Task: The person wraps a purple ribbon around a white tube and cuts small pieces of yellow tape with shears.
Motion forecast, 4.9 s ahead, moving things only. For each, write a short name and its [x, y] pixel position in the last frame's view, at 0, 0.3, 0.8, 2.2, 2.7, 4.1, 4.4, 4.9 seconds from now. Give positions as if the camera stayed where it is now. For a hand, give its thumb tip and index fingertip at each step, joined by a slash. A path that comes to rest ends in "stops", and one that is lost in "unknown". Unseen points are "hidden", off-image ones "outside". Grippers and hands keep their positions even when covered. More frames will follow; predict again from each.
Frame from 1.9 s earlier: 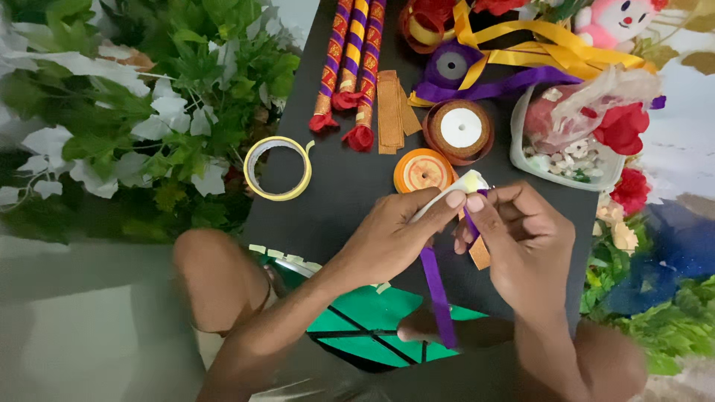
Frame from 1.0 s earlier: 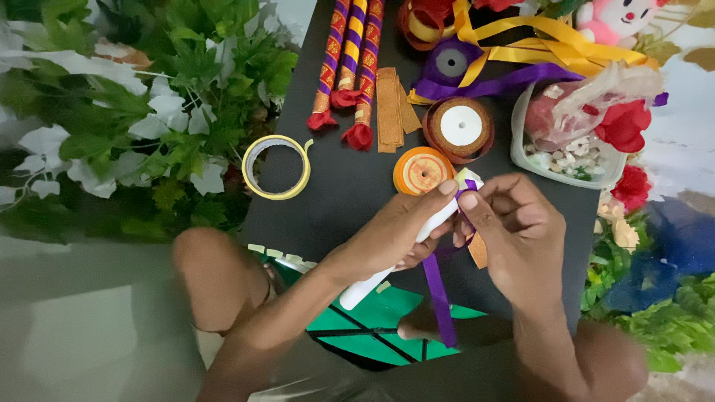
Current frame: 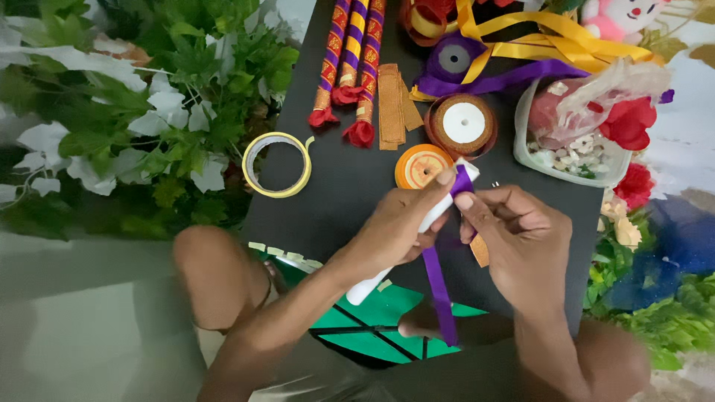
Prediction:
purple ribbon strip: [430, 257] [430, 257] [434, 266] [434, 253] [437, 260] [450, 249] [454, 256] [466, 258]
left hand: [453, 173]/[440, 229] [444, 165]/[432, 229] [441, 169]/[429, 231] [439, 165]/[433, 225] [437, 169]/[427, 230] [431, 159]/[429, 223] stops
right hand: [463, 199]/[460, 203] [461, 199]/[456, 209] [457, 201]/[455, 209] [459, 192]/[450, 202] [455, 201]/[450, 208] [446, 198]/[442, 210] [444, 199]/[439, 207] [447, 203]/[443, 213]

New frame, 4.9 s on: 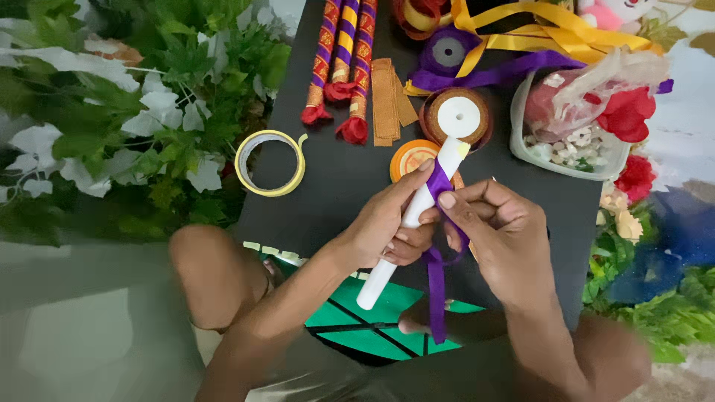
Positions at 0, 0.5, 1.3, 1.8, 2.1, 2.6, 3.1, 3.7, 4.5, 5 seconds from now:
white tube: [411, 220] [410, 223] [418, 214] [412, 214] [411, 219] [413, 225] [434, 209] [423, 205] [424, 210] [434, 208]
purple ribbon strip: [460, 252] [463, 243] [461, 239] [462, 236] [463, 236] [469, 240] [471, 231] [462, 229] [465, 230] [469, 227]
left hand: [424, 156]/[425, 218] [424, 159]/[419, 221] [434, 163]/[425, 223] [427, 153]/[422, 220] [426, 157]/[417, 224] [429, 162]/[417, 230] [447, 174]/[437, 223] [435, 161]/[425, 220] [430, 164]/[420, 226] [444, 167]/[440, 231]
right hand: [440, 197]/[436, 208] [441, 198]/[438, 197] [448, 194]/[443, 196] [447, 195]/[441, 200] [448, 197]/[445, 207] [449, 204]/[438, 205] [455, 189]/[447, 185] [450, 192]/[445, 202] [447, 197]/[441, 190] [456, 196]/[449, 189]

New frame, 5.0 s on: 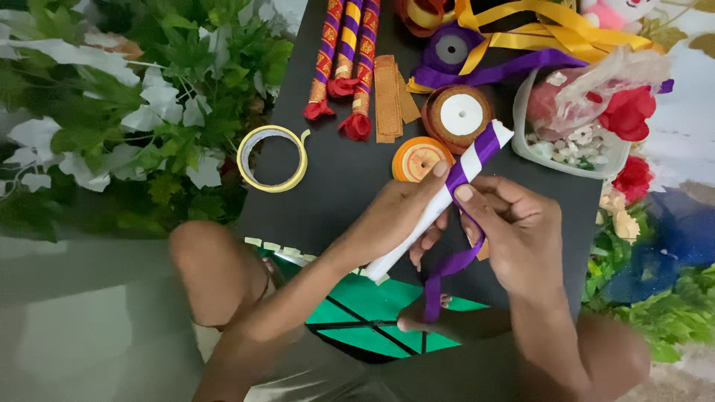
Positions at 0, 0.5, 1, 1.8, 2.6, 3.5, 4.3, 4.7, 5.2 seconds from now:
white tube: [437, 204] [431, 196] [430, 195] [430, 202] [438, 188] [433, 190] [435, 189] [439, 195] [447, 187]
purple ribbon strip: [473, 223] [458, 213] [457, 210] [451, 211] [451, 200] [445, 200] [444, 197] [445, 200] [452, 198]
left hand: [448, 164]/[443, 227] [438, 163]/[431, 218] [433, 154]/[428, 217] [432, 160]/[418, 225] [440, 164]/[431, 216] [430, 153]/[427, 215] [431, 155]/[425, 215] [435, 164]/[426, 228] [446, 169]/[435, 222]
right hand: [460, 192]/[452, 186] [452, 189]/[446, 196] [454, 191]/[448, 201] [449, 196]/[439, 194] [449, 191]/[444, 195] [450, 189]/[443, 198] [451, 196]/[447, 199] [453, 200]/[445, 193] [450, 192]/[446, 182]

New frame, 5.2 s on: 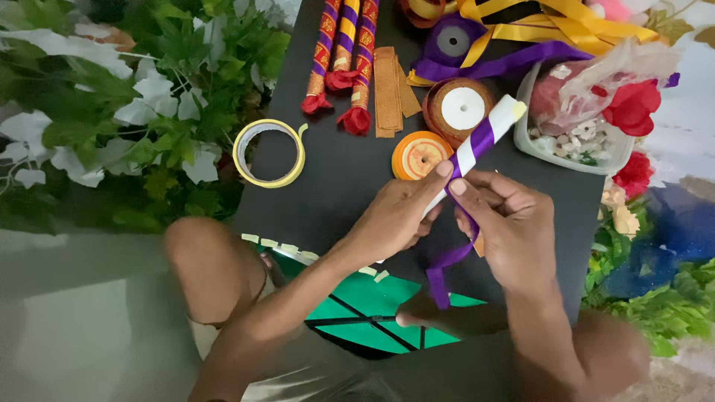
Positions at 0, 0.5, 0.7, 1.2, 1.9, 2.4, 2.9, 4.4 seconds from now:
white tube: [448, 183] [438, 175] [439, 175] [439, 174] [442, 184] [460, 172] [455, 173] [445, 176]
purple ribbon strip: [452, 194] [444, 176] [445, 176] [445, 175] [442, 182] [460, 170] [455, 171] [442, 179]
left hand: [447, 165]/[435, 218] [435, 148]/[427, 208] [435, 149]/[427, 208] [434, 150]/[429, 209] [435, 156]/[422, 220] [449, 163]/[443, 221] [449, 163]/[433, 219] [426, 158]/[412, 219]
right hand: [451, 188]/[447, 178] [452, 185]/[446, 195] [454, 184]/[446, 199] [452, 186]/[445, 195] [451, 194]/[444, 190] [460, 182]/[453, 177] [457, 180]/[450, 178] [448, 196]/[439, 188]

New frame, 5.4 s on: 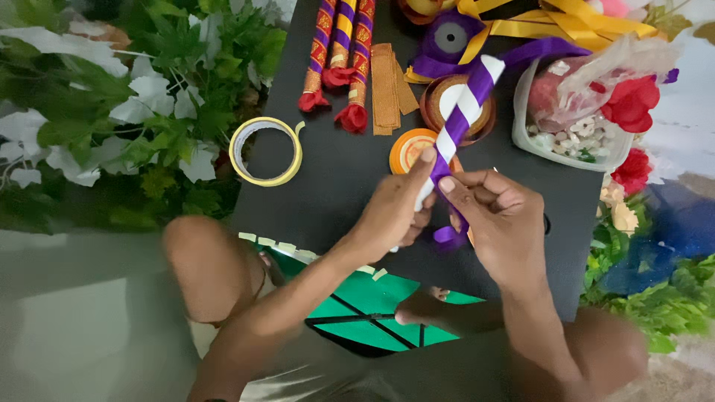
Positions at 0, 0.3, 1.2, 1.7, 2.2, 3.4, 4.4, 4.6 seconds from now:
white tube: [442, 159] [439, 153] [447, 164] [463, 156] [447, 151] [451, 159] [456, 152] [445, 144]
left hand: [432, 150]/[431, 206] [425, 142]/[425, 202] [425, 152]/[420, 215] [441, 155]/[447, 215] [434, 153]/[429, 209] [427, 154]/[415, 216] [436, 160]/[434, 212] [428, 150]/[429, 205]

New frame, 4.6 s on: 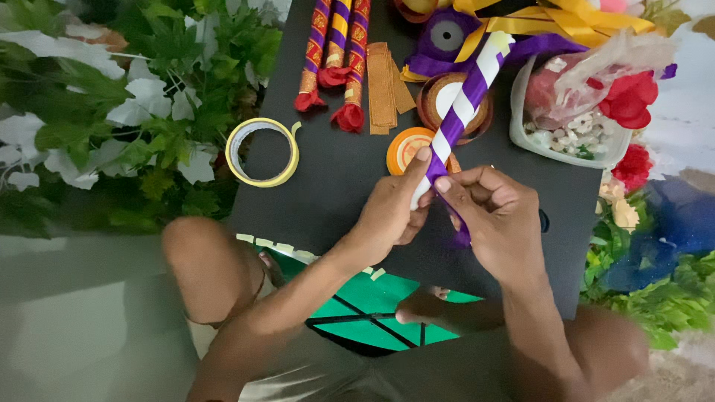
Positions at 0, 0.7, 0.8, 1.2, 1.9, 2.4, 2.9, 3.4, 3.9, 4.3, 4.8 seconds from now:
white tube: [441, 143] [451, 146] [451, 143] [451, 142] [474, 146] [429, 166] [424, 159] [410, 146] [410, 158] [403, 169] [399, 171]
purple ribbon strip: [437, 164] [457, 139] [457, 137] [457, 135] [470, 152] [428, 173] [424, 164] [413, 154] [411, 161] [383, 142] [381, 147]
left hand: [425, 149]/[426, 204] [427, 149]/[419, 209] [426, 148]/[420, 209] [425, 147]/[420, 205] [441, 162]/[457, 195] [439, 203]/[425, 193] [433, 188]/[427, 188] [426, 174]/[426, 176] [426, 174]/[430, 178] [421, 165]/[422, 179] [413, 176]/[420, 181]
right hand: [441, 183]/[440, 186] [444, 185]/[442, 193] [443, 185]/[441, 193] [442, 187]/[441, 194] [452, 201]/[447, 190] [431, 210]/[424, 212] [436, 208]/[434, 208] [443, 197]/[442, 201] [437, 198]/[438, 199] [442, 201]/[444, 203] [437, 204]/[438, 207]

